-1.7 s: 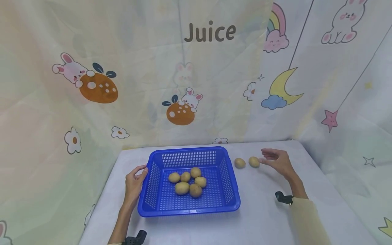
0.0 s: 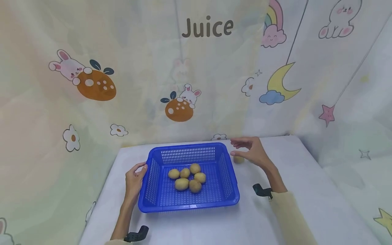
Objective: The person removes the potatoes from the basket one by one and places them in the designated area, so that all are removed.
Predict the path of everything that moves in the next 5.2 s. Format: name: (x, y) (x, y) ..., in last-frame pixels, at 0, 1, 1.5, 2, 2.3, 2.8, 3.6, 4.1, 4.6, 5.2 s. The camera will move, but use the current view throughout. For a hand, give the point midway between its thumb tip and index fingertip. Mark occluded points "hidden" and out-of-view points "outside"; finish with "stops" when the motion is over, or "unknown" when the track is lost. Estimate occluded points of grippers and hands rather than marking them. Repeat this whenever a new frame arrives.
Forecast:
right hand: (233, 146) (219, 147) (216, 149) (213, 151) (211, 153) (207, 158) (200, 164) (201, 172) (201, 175) (202, 180)

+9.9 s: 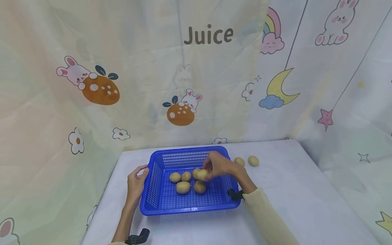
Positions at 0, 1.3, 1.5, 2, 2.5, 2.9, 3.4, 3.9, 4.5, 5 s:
pale yellow potato: (203, 175) (206, 172) (207, 171) (210, 170) (213, 168) (214, 168) (218, 166) (223, 164) (231, 161) (237, 160)
right hand: (205, 177) (208, 174) (208, 174) (212, 172) (215, 171) (216, 171) (220, 168) (225, 166) (233, 164) (239, 162)

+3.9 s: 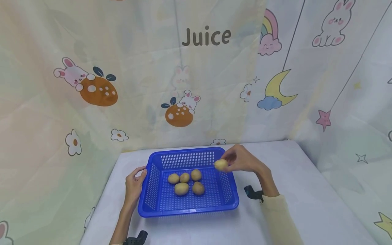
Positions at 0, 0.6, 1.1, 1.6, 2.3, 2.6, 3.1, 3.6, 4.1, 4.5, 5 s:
pale yellow potato: (221, 165) (230, 163) (236, 161) (238, 162) (239, 164) (240, 165) (241, 169) (241, 170) (242, 172) stops
right hand: (223, 167) (231, 165) (237, 163) (241, 163) (242, 166) (243, 167) (244, 170) (244, 172) (246, 173) stops

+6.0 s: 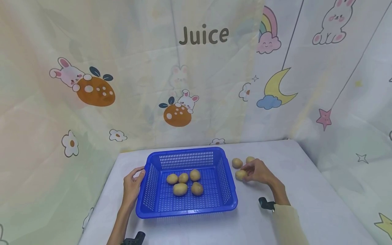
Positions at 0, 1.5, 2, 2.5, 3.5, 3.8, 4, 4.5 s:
right hand: (244, 176) (244, 175) (245, 173) (247, 168) (236, 158) (230, 157) (226, 158) (214, 164)

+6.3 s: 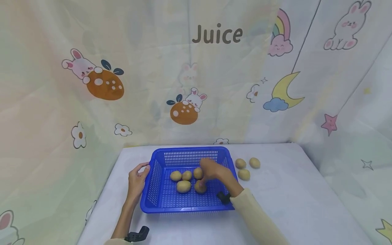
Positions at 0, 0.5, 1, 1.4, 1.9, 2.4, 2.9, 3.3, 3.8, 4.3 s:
round brownish potato: (200, 186) (200, 186) (201, 187) (201, 187) (201, 187) (201, 183) (204, 179) (205, 177) (209, 173) (214, 170)
right hand: (201, 180) (199, 184) (199, 186) (200, 188) (202, 189) (202, 186) (206, 183) (206, 180) (210, 176) (214, 173)

